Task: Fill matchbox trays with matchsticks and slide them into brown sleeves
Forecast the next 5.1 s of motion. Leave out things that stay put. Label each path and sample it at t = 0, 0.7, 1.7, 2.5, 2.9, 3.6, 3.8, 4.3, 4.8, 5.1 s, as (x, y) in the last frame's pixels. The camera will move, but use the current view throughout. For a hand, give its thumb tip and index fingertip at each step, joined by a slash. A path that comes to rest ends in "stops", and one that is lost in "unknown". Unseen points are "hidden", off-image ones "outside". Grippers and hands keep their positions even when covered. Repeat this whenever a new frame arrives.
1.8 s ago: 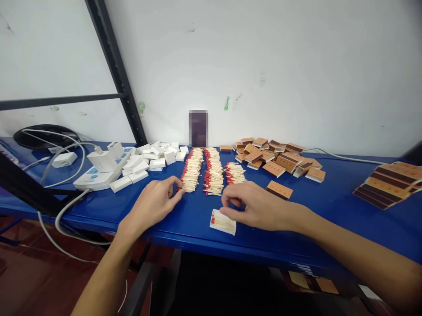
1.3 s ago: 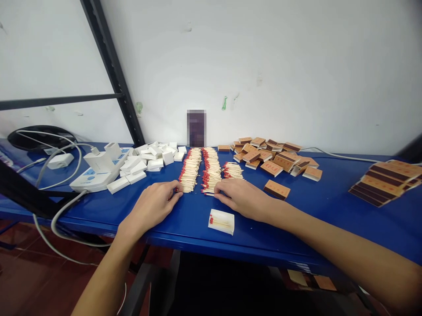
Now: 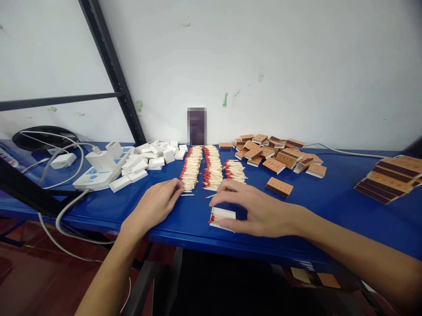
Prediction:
red-tipped matchstick: hidden hidden hidden hidden hidden hidden (185, 192) (185, 192) (185, 192) (214, 207)
left hand: (183, 189)/(182, 193) (187, 193)/(185, 200) (211, 194)/(208, 199) (208, 187)/(204, 190) (212, 192)/(208, 197) (196, 203)/(192, 204) (182, 195)/(180, 196) (182, 191)/(180, 195) (181, 190)/(179, 195) (206, 204)/(204, 209)
right hand: (220, 221)/(211, 209) (224, 230)/(208, 227) (244, 188)/(245, 192) (230, 209)/(232, 212) (240, 191)/(240, 193) (231, 204)/(235, 209) (228, 212)/(231, 216) (225, 229)/(209, 219) (228, 224)/(218, 211) (234, 186)/(231, 187)

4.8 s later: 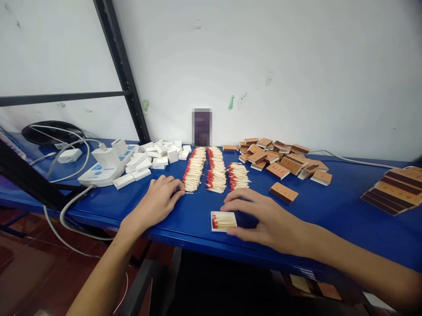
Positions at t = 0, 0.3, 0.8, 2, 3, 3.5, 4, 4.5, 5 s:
red-tipped matchstick: (187, 192) (216, 209) hidden hidden hidden hidden hidden hidden hidden
red-tipped matchstick: hidden hidden hidden hidden hidden hidden (215, 192) (216, 192) (225, 210)
left hand: (184, 190)/(182, 195) (209, 206)/(206, 211) (186, 186)/(185, 188) (220, 214)/(219, 216) (206, 202)/(204, 206) (191, 191)/(190, 195) (182, 189)/(181, 192) (188, 190)/(186, 198) (187, 191)/(187, 192)
right hand: (231, 227)/(221, 213) (238, 189)/(234, 190) (225, 194)/(224, 197) (222, 195)/(222, 198) (237, 201)/(240, 207) (225, 192)/(225, 195) (228, 193)/(229, 198) (228, 192)/(232, 197) (237, 208)/(241, 214)

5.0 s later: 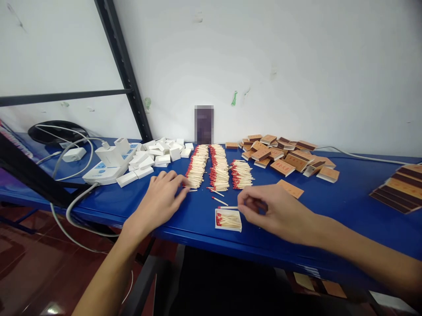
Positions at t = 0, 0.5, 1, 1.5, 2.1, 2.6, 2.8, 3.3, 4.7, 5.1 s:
red-tipped matchstick: (192, 190) (215, 203) hidden hidden hidden hidden hidden hidden hidden hidden
left hand: (190, 188)/(190, 189) (208, 200)/(206, 205) (186, 186)/(185, 187) (198, 193)/(196, 198) (189, 185)/(188, 187) (198, 190)/(197, 194) (219, 212)/(219, 215) (187, 186)/(186, 187) (188, 189)/(186, 193) (194, 189)/(192, 195)
right hand: (241, 205)/(245, 211) (224, 203)/(228, 205) (232, 206)/(241, 214) (227, 195)/(231, 200) (232, 204)/(241, 210) (226, 188)/(228, 192) (226, 188)/(229, 193) (235, 209)/(243, 214) (232, 204)/(240, 210) (226, 192)/(228, 196)

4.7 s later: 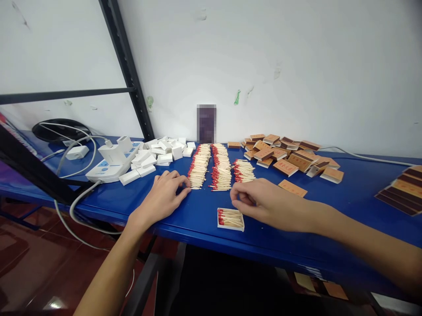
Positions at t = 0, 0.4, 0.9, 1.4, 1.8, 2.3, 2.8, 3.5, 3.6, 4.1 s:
left hand: (190, 188)/(189, 191) (197, 187)/(194, 193) (199, 188)/(200, 189) (193, 185)/(191, 192) (222, 207)/(221, 212) (187, 179)/(188, 183) (214, 216)/(215, 197) (206, 205)/(208, 200) (201, 198)/(203, 194) (190, 185)/(191, 187)
right hand: (235, 203)/(243, 209) (229, 190)/(230, 194) (238, 197)/(243, 202) (232, 190)/(235, 193) (229, 189)/(232, 193) (238, 206)/(246, 212) (236, 221)/(233, 213) (239, 220)/(233, 212) (239, 222)/(233, 214) (231, 208)/(231, 206)

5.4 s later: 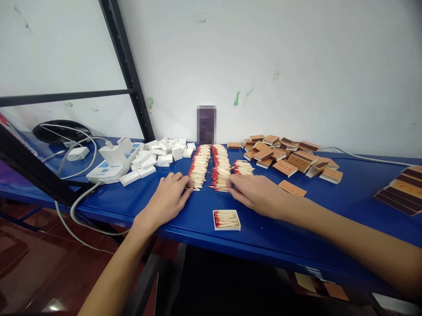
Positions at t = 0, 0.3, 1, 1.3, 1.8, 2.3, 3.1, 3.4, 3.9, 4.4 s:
red-tipped matchstick: hidden hidden hidden hidden hidden hidden hidden hidden (193, 192) (202, 190)
left hand: (193, 187)/(191, 192) (193, 187)/(191, 193) (192, 188)/(190, 193) (192, 189)/(191, 193) (192, 188)/(190, 193) (207, 195)/(205, 197) (191, 187)/(189, 192) (191, 185)/(189, 192) (191, 185)/(189, 192) (199, 192)/(197, 197)
right hand: (231, 188)/(234, 194) (232, 195)/(233, 198) (229, 191)/(229, 197) (232, 192)/(234, 197) (235, 203)/(239, 209) (254, 187)/(255, 191) (251, 188)/(250, 191) (250, 188)/(248, 191) (249, 190)/(248, 192) (232, 204)/(236, 211)

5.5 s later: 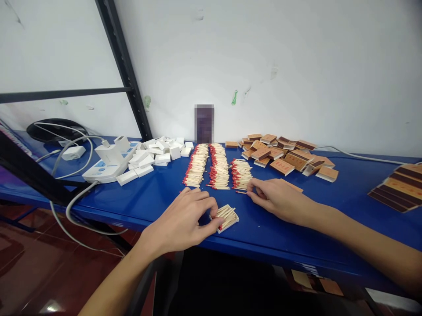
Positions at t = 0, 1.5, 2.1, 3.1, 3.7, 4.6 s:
brown matchbox sleeve: (291, 187) (291, 187) (291, 187) (291, 187) (288, 187) (250, 222)
red-tipped matchstick: (242, 192) hidden hidden hidden (251, 194) (251, 194)
left hand: (222, 220)/(211, 222) (219, 209)/(219, 207) (225, 229)/(224, 210) (224, 228)/(225, 210) (223, 227)/(222, 219) (223, 227)/(233, 207)
right hand: (248, 192)/(252, 196) (242, 212)/(233, 207) (234, 208)/(235, 215) (235, 212)/(242, 221) (274, 185)/(276, 183) (253, 231)/(249, 223)

